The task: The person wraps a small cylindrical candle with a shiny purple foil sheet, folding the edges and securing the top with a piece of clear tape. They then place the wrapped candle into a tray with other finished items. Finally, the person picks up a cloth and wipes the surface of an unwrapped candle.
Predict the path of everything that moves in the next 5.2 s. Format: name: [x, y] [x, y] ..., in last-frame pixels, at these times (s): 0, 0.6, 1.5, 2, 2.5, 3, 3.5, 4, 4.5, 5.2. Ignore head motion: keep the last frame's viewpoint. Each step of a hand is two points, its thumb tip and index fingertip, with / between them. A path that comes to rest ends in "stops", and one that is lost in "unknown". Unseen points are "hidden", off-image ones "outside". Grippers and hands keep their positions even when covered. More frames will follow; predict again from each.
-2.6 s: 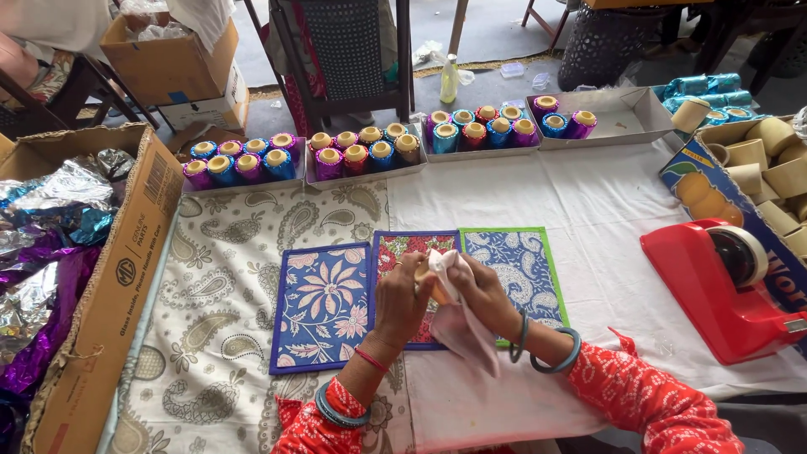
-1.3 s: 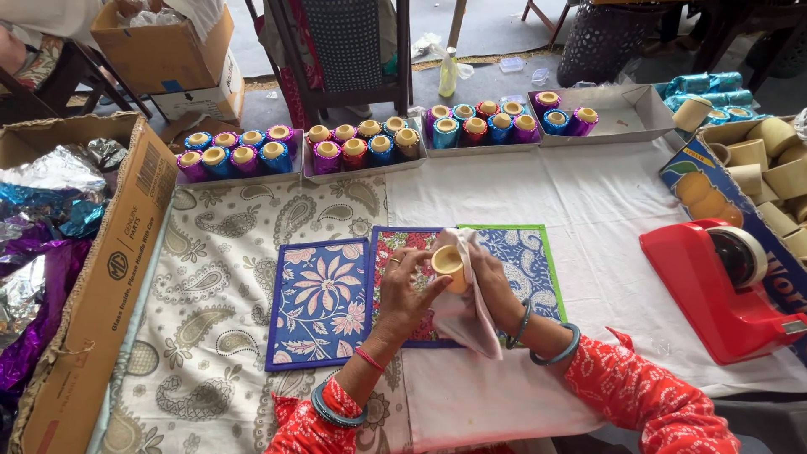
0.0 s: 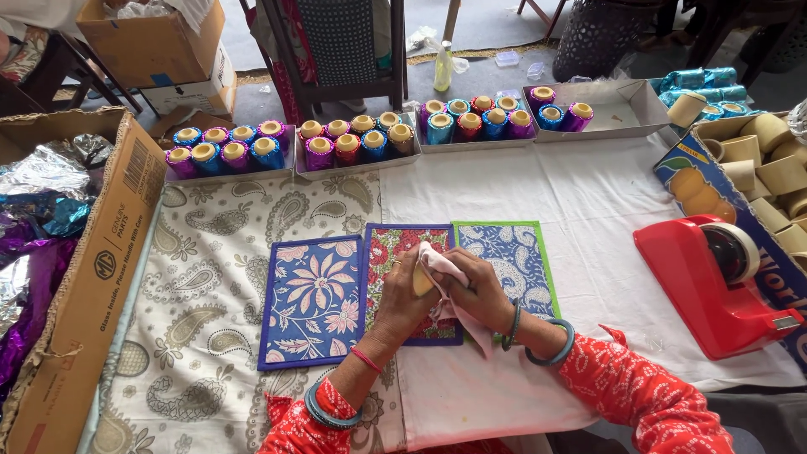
pale pink cloth: [456, 296] [451, 309] [458, 311] [449, 308] [447, 310] [443, 310] [443, 311] stops
left hand: [439, 284]/[421, 242] [407, 254]/[415, 264] [426, 272]/[416, 248] [405, 255]/[413, 265] [406, 255]/[416, 267] [400, 253]/[417, 265] [402, 254]/[417, 272] [407, 256]/[419, 274] [409, 258]/[418, 276] [407, 255]/[408, 261]
right hand: [436, 276]/[434, 266] [430, 298]/[431, 285] [441, 278]/[433, 268] [432, 294]/[431, 280] [430, 302]/[429, 287] [426, 310]/[430, 290] [424, 312]/[430, 293] [424, 317]/[431, 300] [424, 321]/[432, 305] [425, 310]/[428, 291]

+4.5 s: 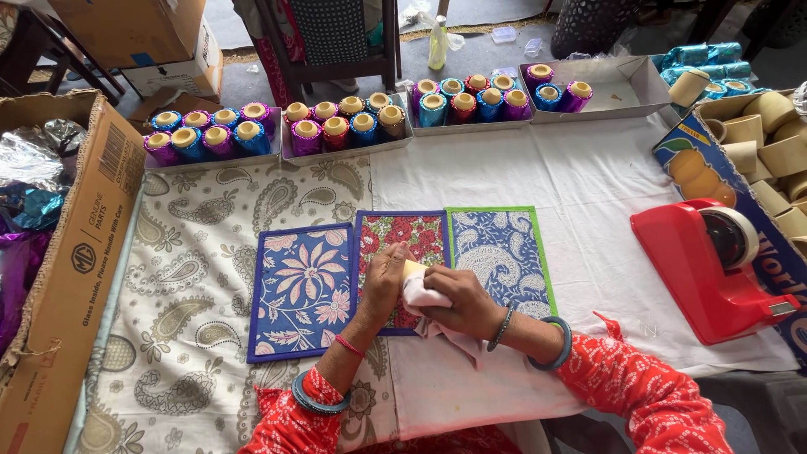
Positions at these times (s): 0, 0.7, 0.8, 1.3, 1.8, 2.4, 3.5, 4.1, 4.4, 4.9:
pale pink cloth: [435, 304] [436, 304] [436, 304] [425, 283] [435, 285] [447, 294] [458, 303] [457, 301] [450, 299] [451, 298]
left hand: [402, 245]/[412, 263] [400, 242]/[400, 248] [398, 241]/[399, 246] [398, 248]/[403, 253] [408, 252]/[409, 254] [383, 241]/[404, 251] [410, 253]/[414, 250] [416, 253]/[415, 249] [411, 248]/[416, 257] [411, 248]/[413, 260]
right hand: [417, 309]/[425, 292] [419, 298]/[421, 278] [420, 298]/[421, 279] [419, 300]/[415, 250] [423, 300]/[424, 251] [426, 279]/[425, 239] [443, 270]/[431, 259] stops

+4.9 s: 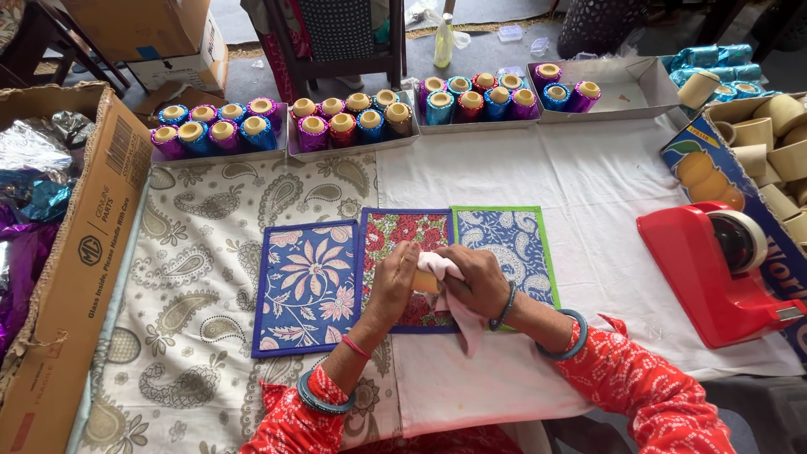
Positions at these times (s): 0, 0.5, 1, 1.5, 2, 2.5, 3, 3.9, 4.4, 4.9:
cream cylindrical candle: [425, 276] [424, 278] [423, 277] [418, 267] [415, 269] [417, 263] [420, 260] [418, 265] [423, 276] [426, 276]
pale pink cloth: [455, 298] [456, 298] [456, 297] [457, 299] [456, 295] [436, 288] [459, 289] [444, 299] [453, 297] [456, 295]
left hand: [416, 247]/[418, 259] [413, 245]/[422, 259] [413, 246]/[420, 256] [404, 244]/[414, 250] [394, 240]/[416, 254] [396, 244]/[413, 253] [419, 257]/[407, 245] [408, 247]/[412, 250] [408, 247]/[421, 255] [420, 251]/[424, 256]
right hand: [443, 271]/[435, 252] [443, 274]/[436, 254] [443, 272]/[434, 254] [436, 269]/[428, 260] [448, 274]/[437, 247] [434, 293]/[429, 264] [447, 255]/[438, 258] [432, 281]/[428, 268] [442, 281]/[432, 250] [443, 273]/[438, 249]

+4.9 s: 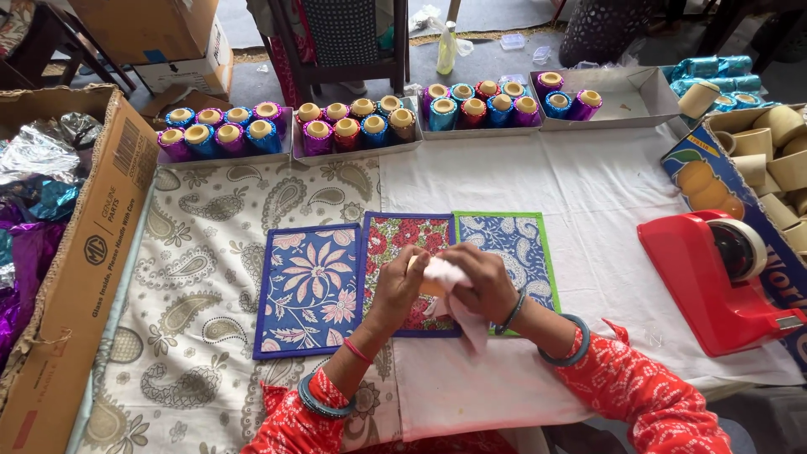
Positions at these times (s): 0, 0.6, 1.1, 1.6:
cream cylindrical candle: [430, 281] [436, 264] [425, 258] [405, 244]
pale pink cloth: [459, 300] [465, 286] [461, 295] [472, 278]
left hand: [424, 256]/[427, 261] [450, 284]/[435, 246] [448, 272]/[424, 238] [428, 256]/[399, 230]
right hand: [446, 278]/[442, 255] [453, 257]/[450, 244] [449, 270]/[433, 252] [465, 250]/[463, 244]

